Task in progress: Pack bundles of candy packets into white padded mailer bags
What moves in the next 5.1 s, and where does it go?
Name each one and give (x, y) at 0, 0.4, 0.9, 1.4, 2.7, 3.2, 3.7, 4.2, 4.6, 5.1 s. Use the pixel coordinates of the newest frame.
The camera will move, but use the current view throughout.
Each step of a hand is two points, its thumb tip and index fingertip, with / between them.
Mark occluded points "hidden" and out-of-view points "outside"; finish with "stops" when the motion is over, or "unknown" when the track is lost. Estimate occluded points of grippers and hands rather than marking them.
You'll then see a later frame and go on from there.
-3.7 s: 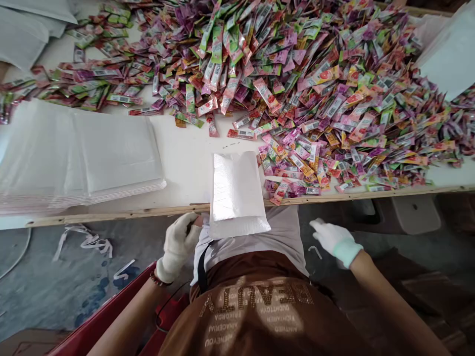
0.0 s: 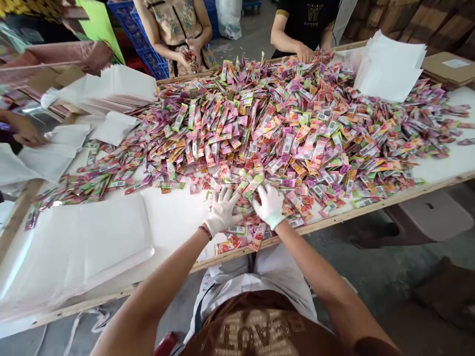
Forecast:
bundle of candy packets: hidden hidden hidden hidden (222, 178) (219, 178) (185, 211) (196, 225) (189, 218) (195, 208)
left hand: (241, 214)/(237, 192) (206, 214)/(202, 198) (221, 240)/(220, 217) (189, 219)/(190, 216) (184, 200)/(191, 194) (166, 202)/(170, 190) (178, 224)/(180, 219) (183, 250)/(185, 237) (168, 250)/(174, 240) (176, 246)/(179, 240)
right hand: (255, 201)/(257, 190) (278, 200)/(274, 192) (266, 212)/(260, 198) (234, 192)/(238, 191) (225, 182)/(228, 178) (214, 187)/(217, 182) (190, 214)/(189, 212) (198, 231)/(201, 221) (194, 224)/(193, 218) (195, 217)/(195, 212)

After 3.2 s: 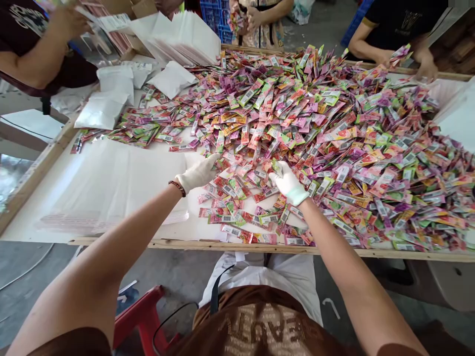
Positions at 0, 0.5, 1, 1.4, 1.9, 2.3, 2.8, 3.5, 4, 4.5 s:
bundle of candy packets: (275, 168) (225, 186) (233, 204) (231, 195) (242, 189) (270, 219) (319, 205) (322, 214) (322, 207) (299, 217)
left hand: (217, 173)/(220, 161) (217, 197)/(218, 192) (219, 224)/(222, 212) (206, 219)/(212, 211) (215, 218)/(217, 213) (237, 235)/(239, 227) (249, 228)/(254, 220) (271, 218)/(272, 209) (263, 211)/(264, 198) (250, 223)/(252, 214)
right hand: (268, 176)/(271, 171) (230, 191)/(228, 189) (234, 211)/(238, 202) (235, 203)/(234, 197) (241, 197)/(240, 192) (276, 224)/(274, 216) (314, 205)/(312, 201) (315, 220)/(309, 208) (313, 212)/(312, 207) (302, 221)/(303, 216)

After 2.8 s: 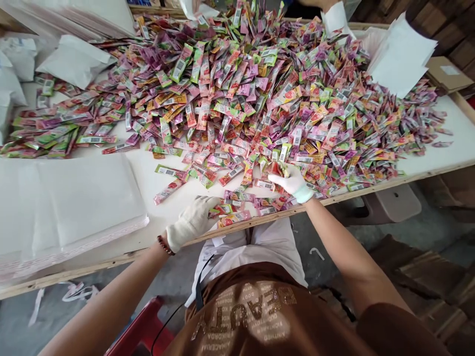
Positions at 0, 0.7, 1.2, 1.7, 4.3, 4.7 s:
white padded mailer bag: (91, 206) (91, 206) (91, 206) (91, 206) (91, 206) (134, 199)
bundle of candy packets: (277, 171) (282, 180) (281, 173) (266, 189) (222, 199) (235, 196)
left hand: (215, 214)/(220, 204) (236, 198)/(236, 188) (226, 193)/(226, 180) (218, 209)/(218, 200) (148, 210)/(153, 200) (168, 212)/(171, 209)
right hand: (272, 173)/(270, 170) (277, 186)/(270, 178) (274, 180)/(273, 176) (269, 192)/(270, 187) (209, 205)/(211, 206) (222, 204)/(221, 191)

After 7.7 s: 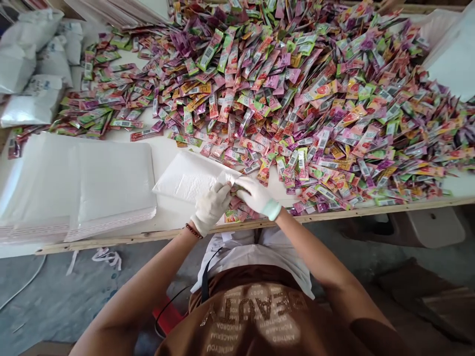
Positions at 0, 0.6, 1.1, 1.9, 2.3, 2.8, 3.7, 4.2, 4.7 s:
white padded mailer bag: (193, 179) (192, 178) (190, 182) (214, 181) (238, 163) (248, 224) (241, 224) (237, 228) (233, 239)
bundle of candy packets: (239, 206) (244, 203) (240, 204) (239, 146) (230, 137) hidden hidden hidden hidden
left hand: (230, 194)/(231, 186) (228, 193)/(230, 187) (223, 190)/(226, 193) (202, 149)/(198, 169) (203, 131)/(199, 148) (254, 239)/(247, 235) (239, 264)/(232, 273) (223, 252)/(225, 253) (213, 260)/(217, 259)
right hand: (241, 189)/(234, 181) (259, 202)/(265, 205) (235, 181)/(235, 185) (244, 142)/(255, 158) (265, 137)/(283, 158) (274, 258)/(283, 275) unknown

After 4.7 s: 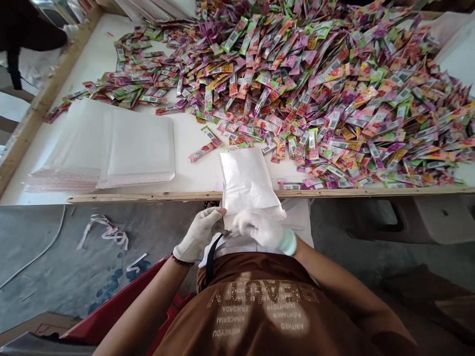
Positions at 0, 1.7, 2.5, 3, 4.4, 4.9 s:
white padded mailer bag: (249, 185) hidden (100, 10) stops
right hand: (242, 229)/(243, 233) (281, 131)/(276, 123) (294, 148)/(284, 145) (287, 146)/(285, 144) (254, 164)/(249, 158) (253, 159)/(252, 157)

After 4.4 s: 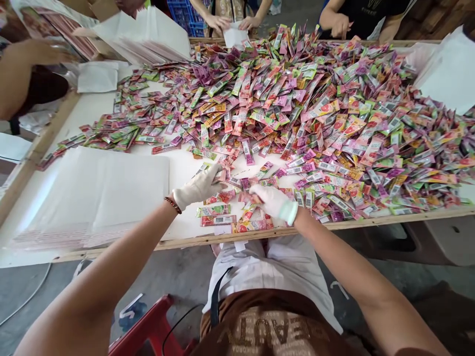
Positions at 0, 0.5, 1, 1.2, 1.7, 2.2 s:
bundle of candy packets: (251, 198) (253, 194) (250, 187) (265, 184) (266, 190) (260, 206)
left hand: (221, 186)/(222, 177) (215, 187)/(218, 183) (215, 195)/(217, 188) (213, 209)/(215, 200) (215, 213)/(217, 207) (219, 217)/(223, 210)
right hand: (256, 202)/(250, 195) (254, 198)/(253, 195) (252, 195)/(252, 194) (261, 189)/(260, 190) (264, 197)/(267, 197) (261, 215)/(267, 207)

